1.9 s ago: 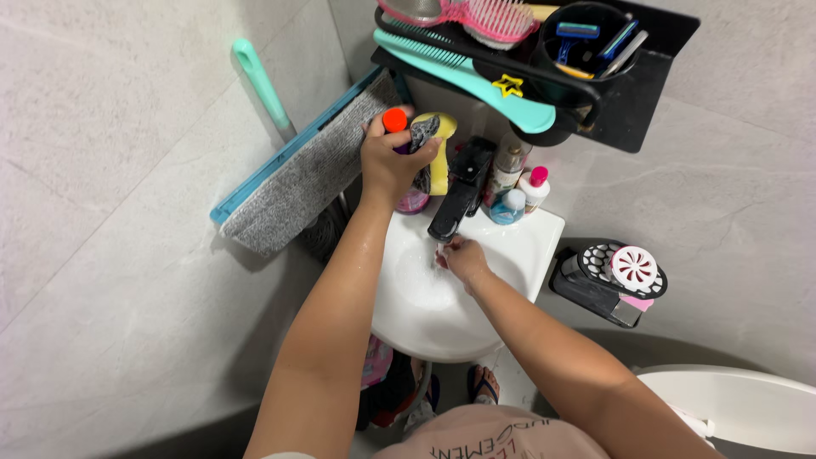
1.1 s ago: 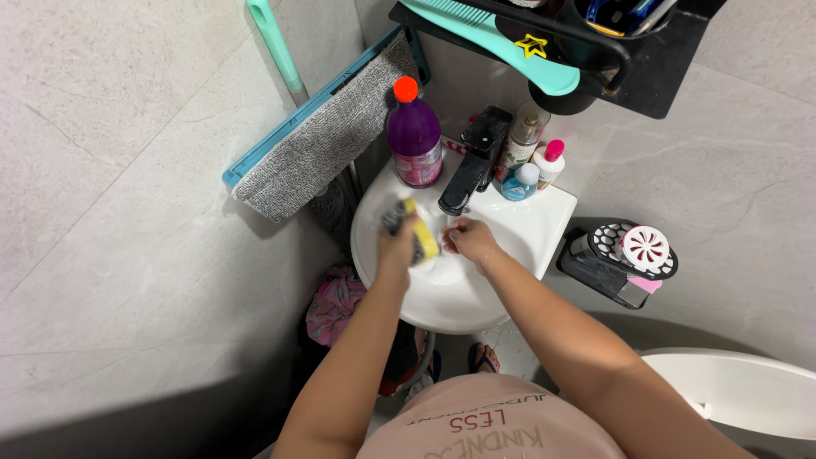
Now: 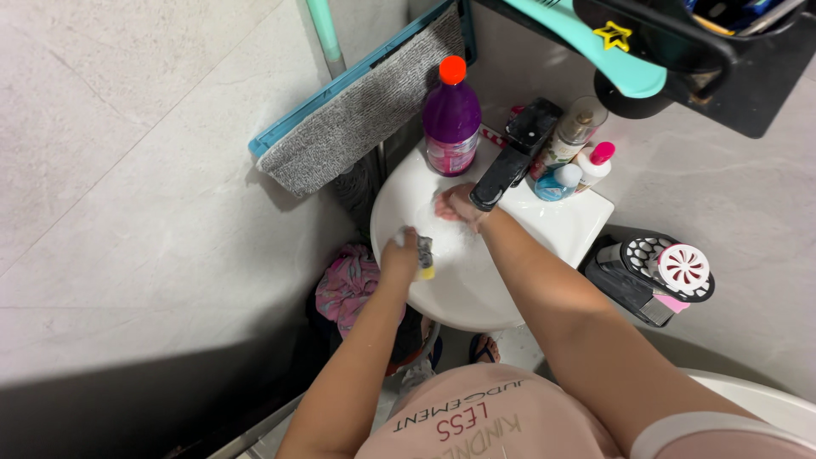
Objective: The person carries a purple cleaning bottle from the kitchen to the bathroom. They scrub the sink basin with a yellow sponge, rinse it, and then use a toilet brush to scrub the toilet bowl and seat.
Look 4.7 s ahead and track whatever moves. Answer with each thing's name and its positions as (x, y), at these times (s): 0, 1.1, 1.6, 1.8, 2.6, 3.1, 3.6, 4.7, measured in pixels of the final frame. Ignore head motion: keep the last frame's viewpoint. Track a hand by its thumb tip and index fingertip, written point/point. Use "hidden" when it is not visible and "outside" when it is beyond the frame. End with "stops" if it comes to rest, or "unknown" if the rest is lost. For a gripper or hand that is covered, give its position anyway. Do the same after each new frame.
yellow sponge with grey scouring side: (422, 256) (432, 250) (429, 249) (425, 253) (439, 255) (467, 244) (505, 259) (510, 266)
left hand: (411, 228)/(411, 243) (424, 230)/(421, 235) (426, 242)/(404, 234) (424, 248)/(401, 238) (438, 252)/(419, 237) (477, 236)/(453, 219) (490, 212)/(487, 222) (490, 207)/(488, 209)
right hand: (453, 200)/(444, 197) (452, 224)/(445, 208) (451, 199)/(443, 202) (463, 209)/(460, 222) (490, 181)/(480, 197) (477, 237)/(490, 236) (513, 254)/(512, 249) (516, 262)/(513, 254)

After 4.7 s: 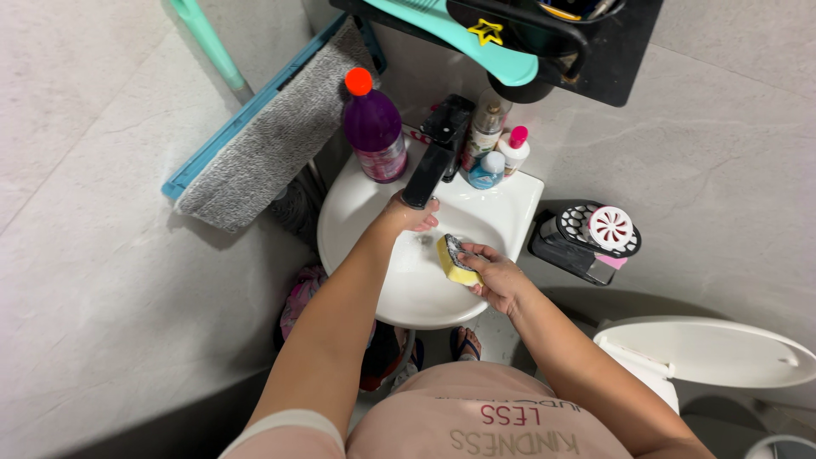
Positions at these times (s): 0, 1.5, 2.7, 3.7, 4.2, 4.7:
yellow sponge with grey scouring side: (458, 260) (487, 273) (445, 255) (462, 258) (480, 255) (450, 238)
left hand: (431, 207)/(430, 210) (410, 254)/(408, 247) (413, 264)/(406, 248) (380, 179)/(333, 145) (432, 246)/(428, 240) (451, 242)/(439, 237)
right hand: (462, 256)/(459, 248) (491, 285)/(492, 250) (457, 270)/(449, 240) (469, 260)/(475, 244) (487, 259)/(501, 251) (522, 333)/(530, 318)

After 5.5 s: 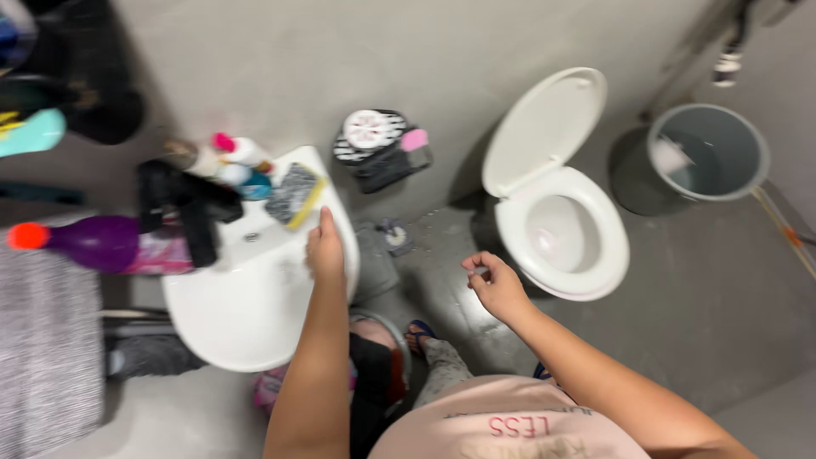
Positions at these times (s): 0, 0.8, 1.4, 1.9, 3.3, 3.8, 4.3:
white scrub brush with dark bristles: hidden hidden hidden hidden hidden (348, 330) (511, 332)
left hand: (328, 213)/(328, 228) (629, 280)/(610, 268) (465, 368)/(461, 364) (315, 450)/(309, 442) (317, 430)/(304, 436) (373, 392)/(362, 387) (499, 314)/(516, 321)
right hand: (471, 275)/(466, 265) outside (591, 305)/(582, 309) (371, 349)/(358, 335) (295, 300)/(289, 295) (366, 335)/(353, 327) (535, 352)/(527, 327)

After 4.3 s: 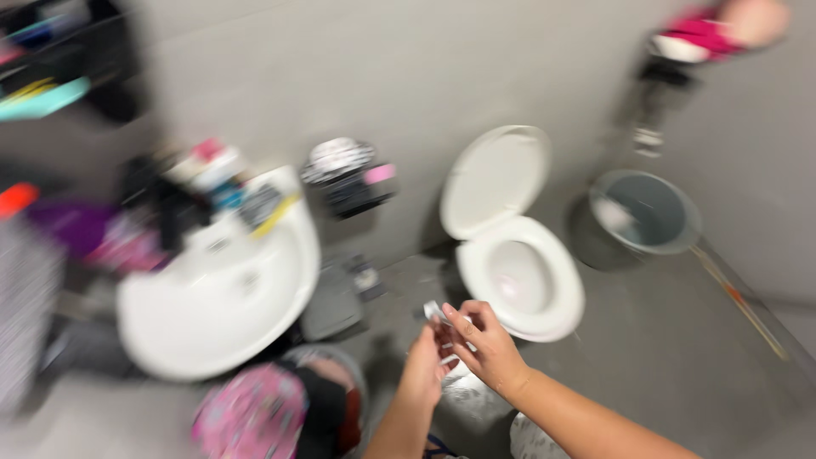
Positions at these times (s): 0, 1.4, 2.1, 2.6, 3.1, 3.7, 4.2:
white scrub brush with dark bristles: (440, 328) (807, 259) (736, 236) (736, 220) (767, 198) (777, 197) (644, 203)
white plastic water dipper: (612, 214) (630, 195) (605, 233) (665, 204) (710, 176) (639, 211) (639, 211)
left hand: (434, 318)/(451, 326) (650, 196)/(641, 195) (628, 227)/(619, 207) (715, 192)/(685, 176) (745, 174)/(743, 143) (678, 215)/(656, 206) (629, 277)/(607, 276)
right hand: (457, 341)/(443, 308) (804, 268)/(796, 276) (740, 242)/(733, 248) (743, 219)/(734, 225) (780, 202)/(769, 208) (792, 200)/(776, 207) (668, 209)/(659, 210)

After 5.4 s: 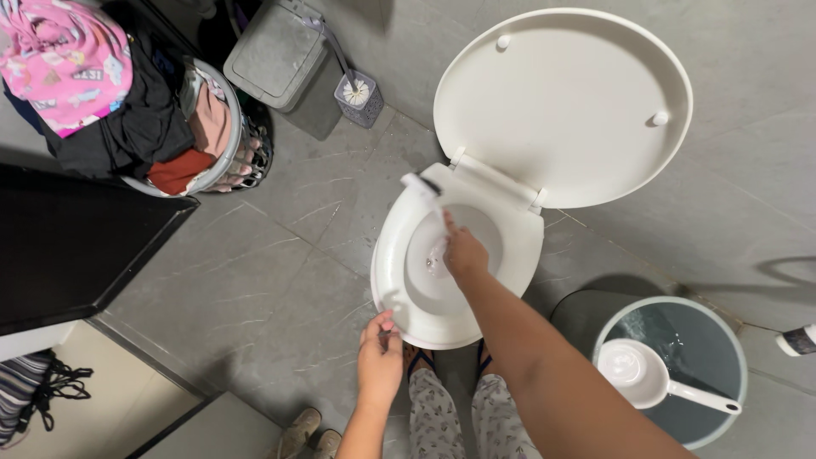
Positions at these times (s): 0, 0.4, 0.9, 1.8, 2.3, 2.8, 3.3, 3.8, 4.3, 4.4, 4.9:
white scrub brush with dark bristles: (437, 209) (408, 250) (419, 289) (540, 249) (536, 296) (609, 295) (548, 240) (488, 198) (489, 187) (474, 227) (518, 170)
white toilet lid: (564, 108) (564, 108) (564, 108) (564, 108) (564, 108) (534, 122) (446, 256) (450, 253) (442, 261) (448, 259) (438, 261)
left hand: (393, 334)/(390, 314) (387, 354)/(382, 333) (363, 379)/(346, 363) (396, 366)/(364, 352) (442, 290)/(421, 263) (684, 73)/(658, 55) (412, 343)/(391, 338) (398, 327)/(398, 332) (398, 322)/(395, 337) (414, 314)/(398, 337) (416, 321)/(385, 334)
right hand: (455, 242)/(452, 215) (444, 275)/(427, 249) (457, 305)/(421, 284) (581, 278)/(560, 242) (562, 329)/(550, 296) (619, 323)/(611, 299) (560, 269)/(557, 247) (503, 225)/(498, 218) (502, 211)/(501, 196) (491, 250)/(486, 228) (544, 182)/(534, 177)

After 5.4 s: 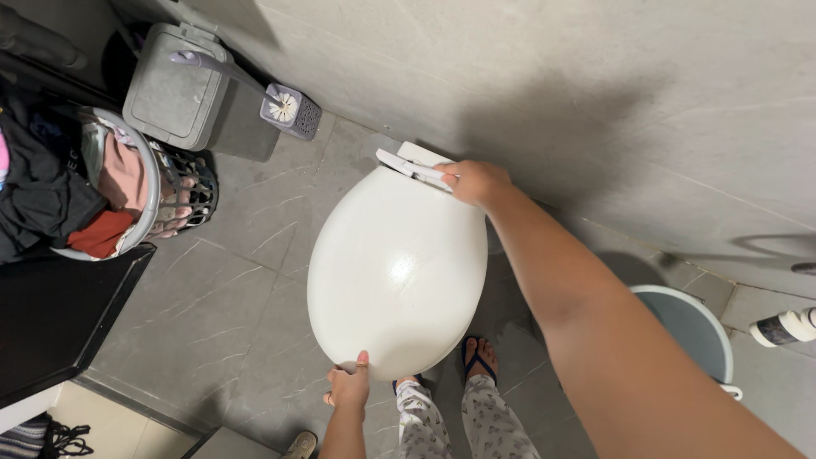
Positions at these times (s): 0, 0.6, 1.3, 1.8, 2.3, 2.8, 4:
white scrub brush with dark bristles: (426, 173) (526, 187) (501, 190) (481, 194) (427, 203) (460, 241) (329, 320)
left hand: (367, 355)/(336, 371) (369, 357)/(342, 373) (371, 354)/(348, 368) (372, 355)/(351, 367) (367, 360)/(353, 371) (354, 368)/(351, 377) (283, 423)/(346, 386)
right hand: (451, 180)/(442, 171) (546, 208)/(543, 204) (526, 200)/(514, 189) (503, 212)/(494, 195) (440, 234)/(441, 206) (474, 278)/(475, 252) (368, 346)/(349, 316)

